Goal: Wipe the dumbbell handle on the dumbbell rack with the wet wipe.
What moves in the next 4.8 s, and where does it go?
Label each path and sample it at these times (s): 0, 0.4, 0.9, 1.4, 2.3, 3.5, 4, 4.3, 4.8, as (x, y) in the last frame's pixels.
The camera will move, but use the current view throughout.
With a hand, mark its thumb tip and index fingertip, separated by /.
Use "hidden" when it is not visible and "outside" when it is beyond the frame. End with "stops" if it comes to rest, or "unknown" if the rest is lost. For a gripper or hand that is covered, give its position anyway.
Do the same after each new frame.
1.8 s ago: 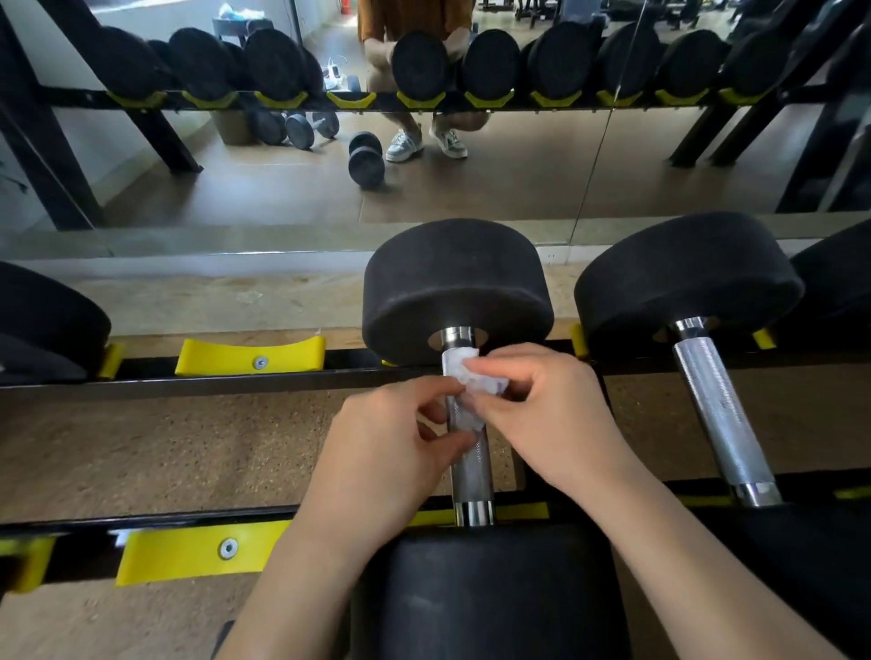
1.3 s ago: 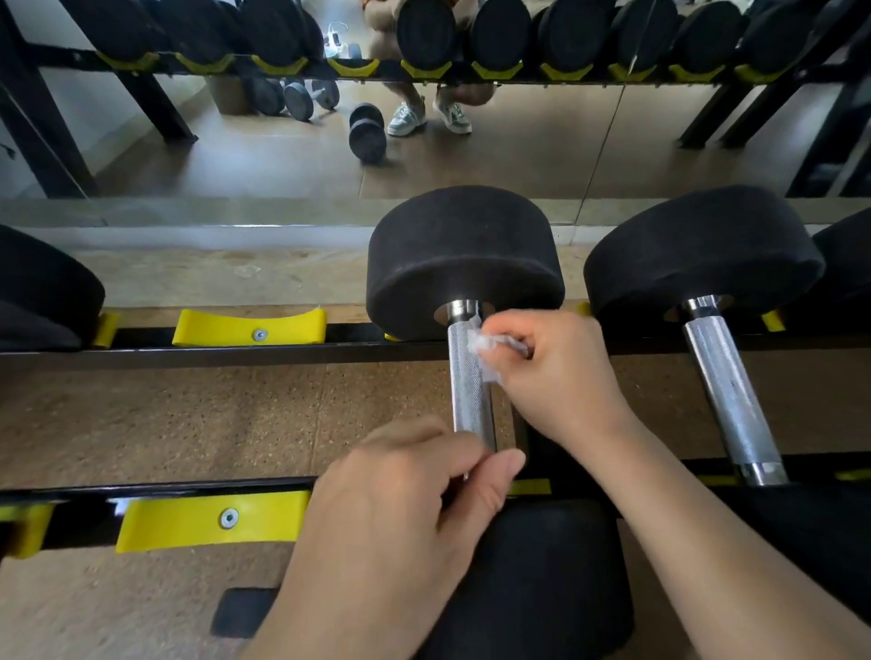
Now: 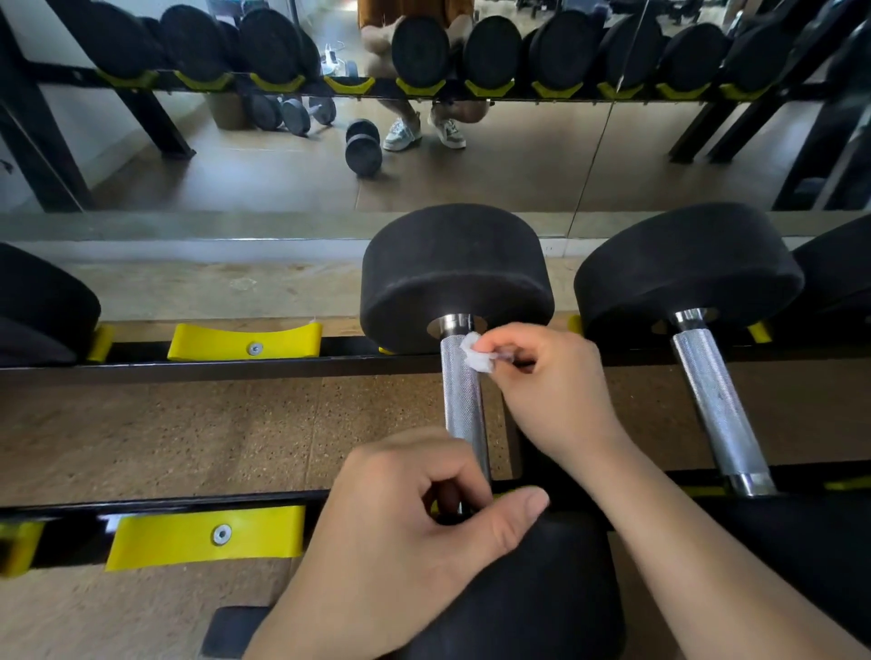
white wet wipe: (478, 354) (474, 367) (463, 380) (476, 362) (456, 374) hidden hidden hidden (498, 379)
left hand: (545, 489)/(480, 518) (446, 384)/(443, 406) (447, 370)/(456, 351) (435, 377)/(441, 363) (451, 382)/(451, 339) (492, 371)/(478, 383) (506, 345)/(493, 341) (521, 406)/(497, 400) (498, 376)/(495, 360)
right hand: (493, 359)/(472, 347) (482, 354)/(461, 342) (467, 368)/(444, 372) (481, 354)/(466, 355) (463, 367)/(450, 369) (529, 556)/(522, 491) (549, 548)/(550, 507) (590, 505)/(571, 503) (600, 499)/(567, 507)

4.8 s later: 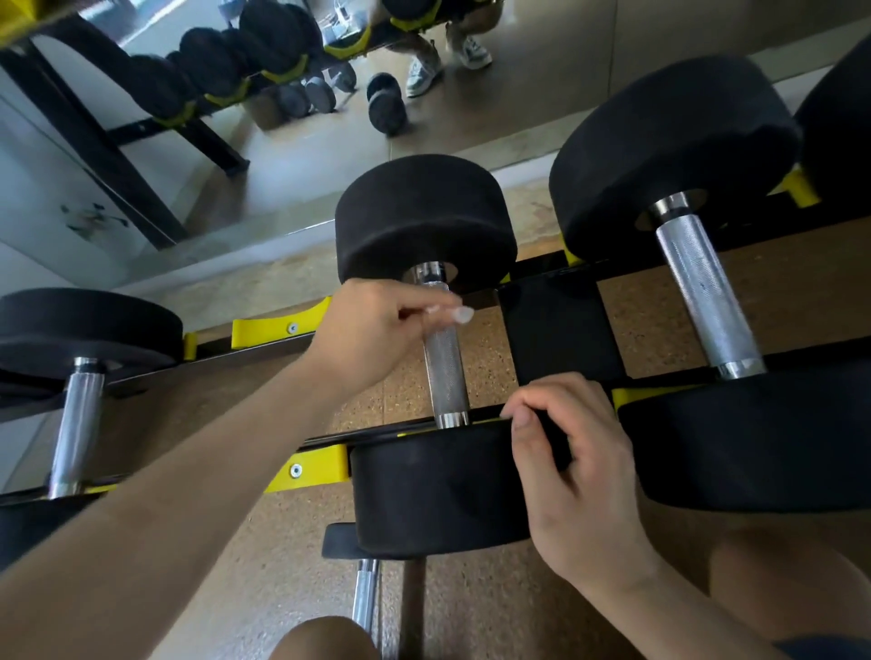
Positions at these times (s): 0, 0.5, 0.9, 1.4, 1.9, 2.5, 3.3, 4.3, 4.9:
white wet wipe: (460, 314) (437, 322) (426, 354) (441, 374) (423, 385) (415, 395) (426, 275) (441, 311) (488, 333)
left hand: (455, 312)/(457, 297) (427, 324)/(430, 319) (424, 362)/(411, 361) (432, 383)/(428, 380) (360, 409)/(378, 402) (351, 430)/(370, 442) (358, 412)/(354, 459) (365, 407)/(358, 455) (473, 310)/(417, 304)
right hand: (523, 404)/(500, 415) (514, 404)/(499, 420) (514, 405)/(497, 419) (454, 388)/(435, 368) (406, 369)/(410, 378) (399, 396)/(434, 396) (438, 272)/(441, 297) (447, 312)/(444, 317) (484, 327)/(483, 326)

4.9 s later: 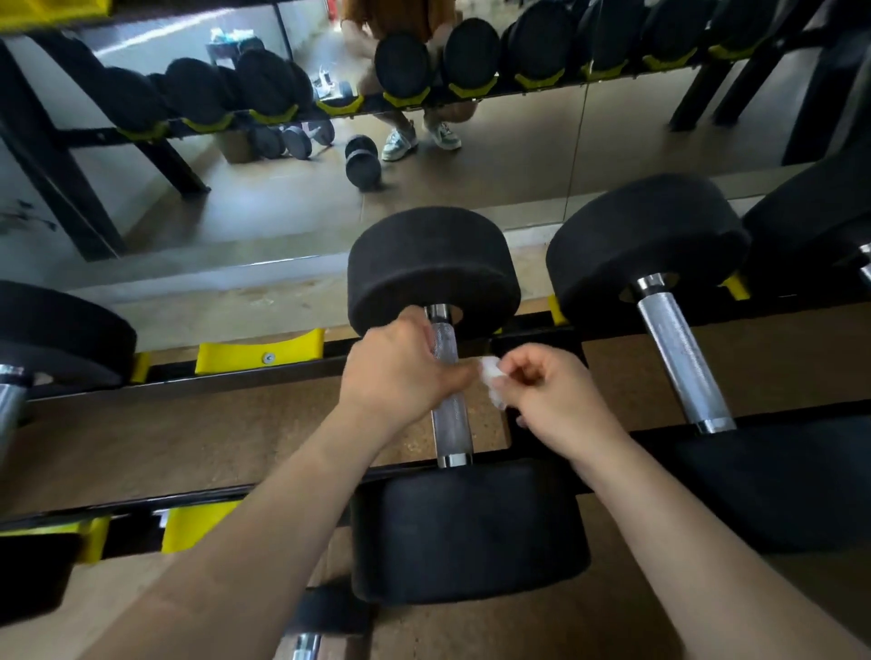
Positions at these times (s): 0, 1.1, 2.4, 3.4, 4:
white wet wipe: (493, 378) (475, 426) (434, 364) (471, 459) (470, 322)
left hand: (481, 354)/(427, 343) (449, 356)/(458, 337) (416, 368)/(431, 360) (480, 452)/(488, 455) (448, 330)/(438, 342)
right hand: (489, 372)/(489, 371) (471, 424)/(470, 432) (470, 483)/(452, 449) (514, 419)/(505, 401) (506, 419)/(505, 410)

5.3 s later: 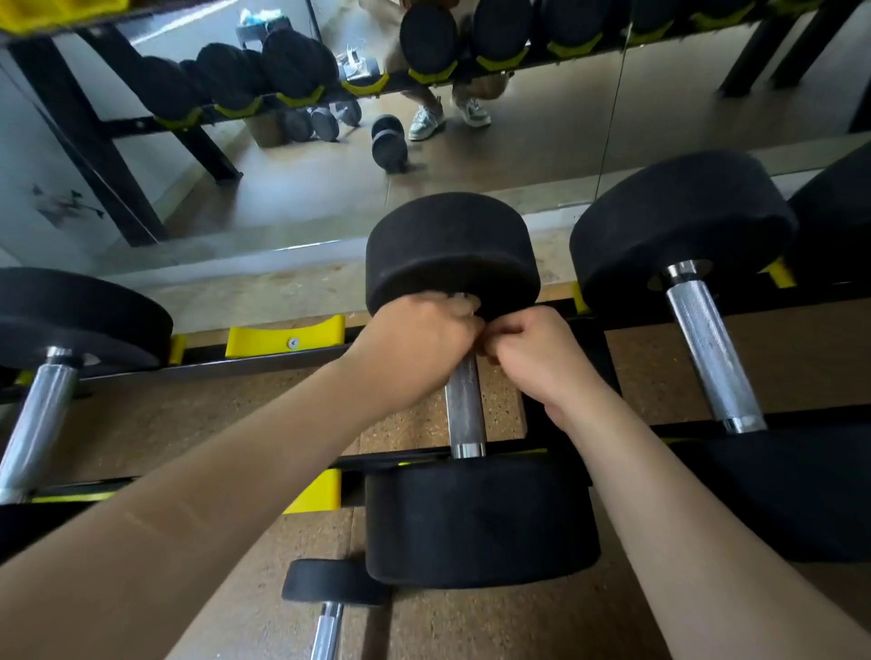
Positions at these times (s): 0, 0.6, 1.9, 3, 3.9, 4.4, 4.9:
white wet wipe: (465, 305) (463, 321) hidden hidden outside (9, 445) (2, 434)
left hand: (439, 341)/(464, 340) (442, 338)/(459, 316) unknown
right hand: (486, 341)/(467, 353) (433, 325)/(458, 329) unknown

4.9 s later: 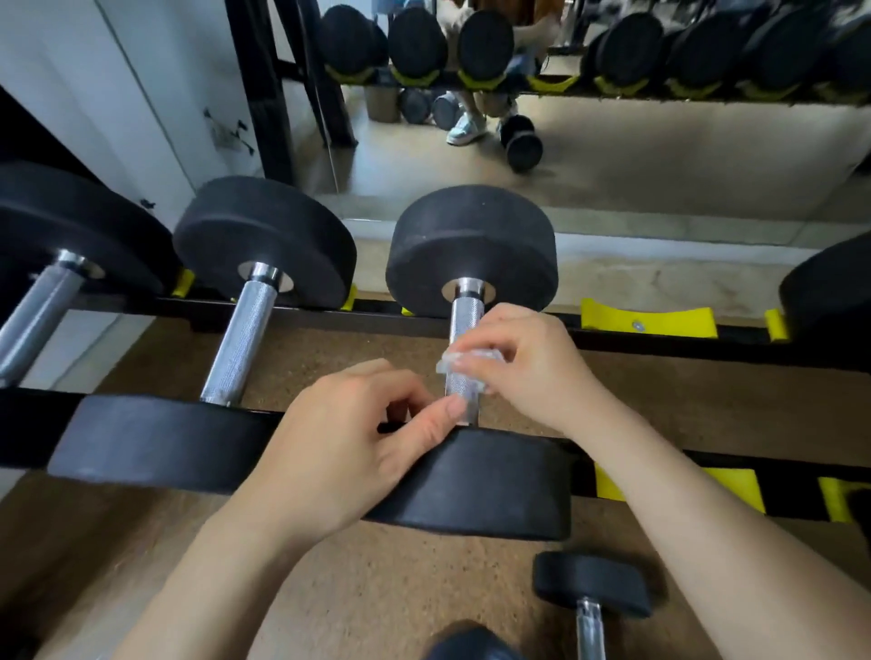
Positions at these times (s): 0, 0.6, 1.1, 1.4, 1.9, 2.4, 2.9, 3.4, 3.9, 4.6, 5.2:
white wet wipe: (467, 365) (464, 389) (481, 405) (489, 419) (452, 398) (465, 388) (486, 419) (451, 413) (468, 419) hidden hidden
left hand: (466, 401)/(434, 423) (444, 374)/(435, 406) (444, 403)/(423, 423) (442, 397)/(423, 423) (419, 379)/(426, 400) (473, 406)/(461, 380) (484, 419)/(499, 422) (443, 414)/(454, 408) (464, 409)/(479, 417) (492, 411)/(479, 425) (482, 411)/(487, 421)
right hand: (451, 357)/(446, 348) (471, 377)/(454, 373) (462, 415)/(456, 416) (464, 412)/(461, 411) (454, 378)/(434, 385) (468, 360)/(470, 370) (516, 476)/(514, 432) (543, 437)/(520, 422) (516, 384)/(507, 372) (554, 421)/(542, 408) (524, 410)/(520, 378)

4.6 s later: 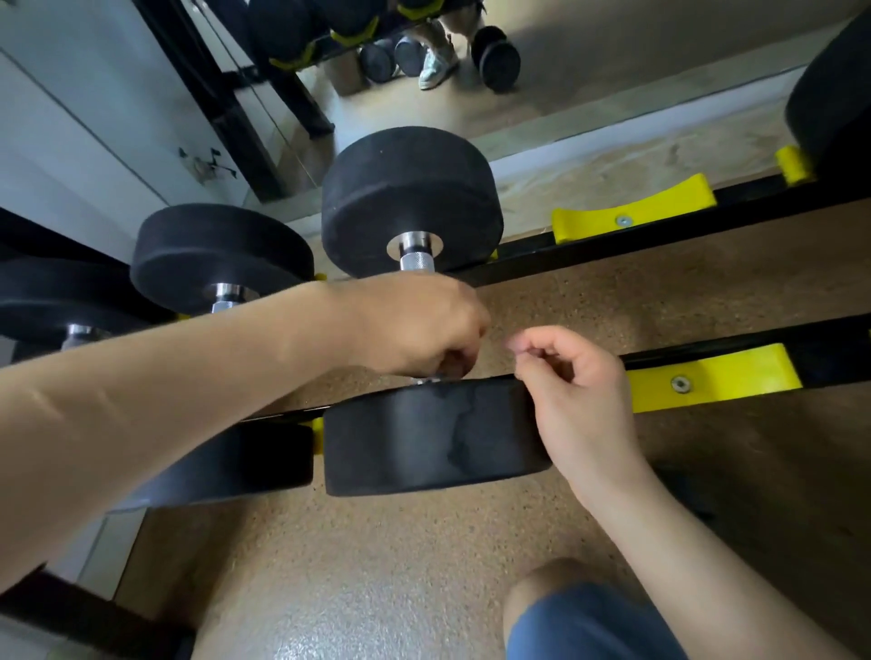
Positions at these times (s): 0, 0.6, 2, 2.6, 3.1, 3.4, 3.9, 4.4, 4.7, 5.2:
white wet wipe: hidden hidden (432, 313) (413, 312) (398, 311) (404, 331) (419, 346) (434, 361) (443, 370) (426, 376)
left hand: (453, 363)/(447, 379) (443, 365)/(452, 374) (416, 316)/(411, 302) (406, 244)/(407, 268) (409, 289)/(399, 331) (423, 321)/(414, 334) (433, 339)/(442, 344) (460, 282)/(455, 286) (454, 355)/(458, 364) (356, 341)/(403, 336)
right hand: (521, 355)/(499, 346) (488, 352)/(472, 322) (424, 309)/(431, 313) (422, 250)/(386, 232) (473, 339)/(444, 332) (474, 342)/(444, 338) (485, 339)/(458, 327) (489, 315)/(465, 266) (468, 354)/(440, 316) (433, 374)/(420, 375)

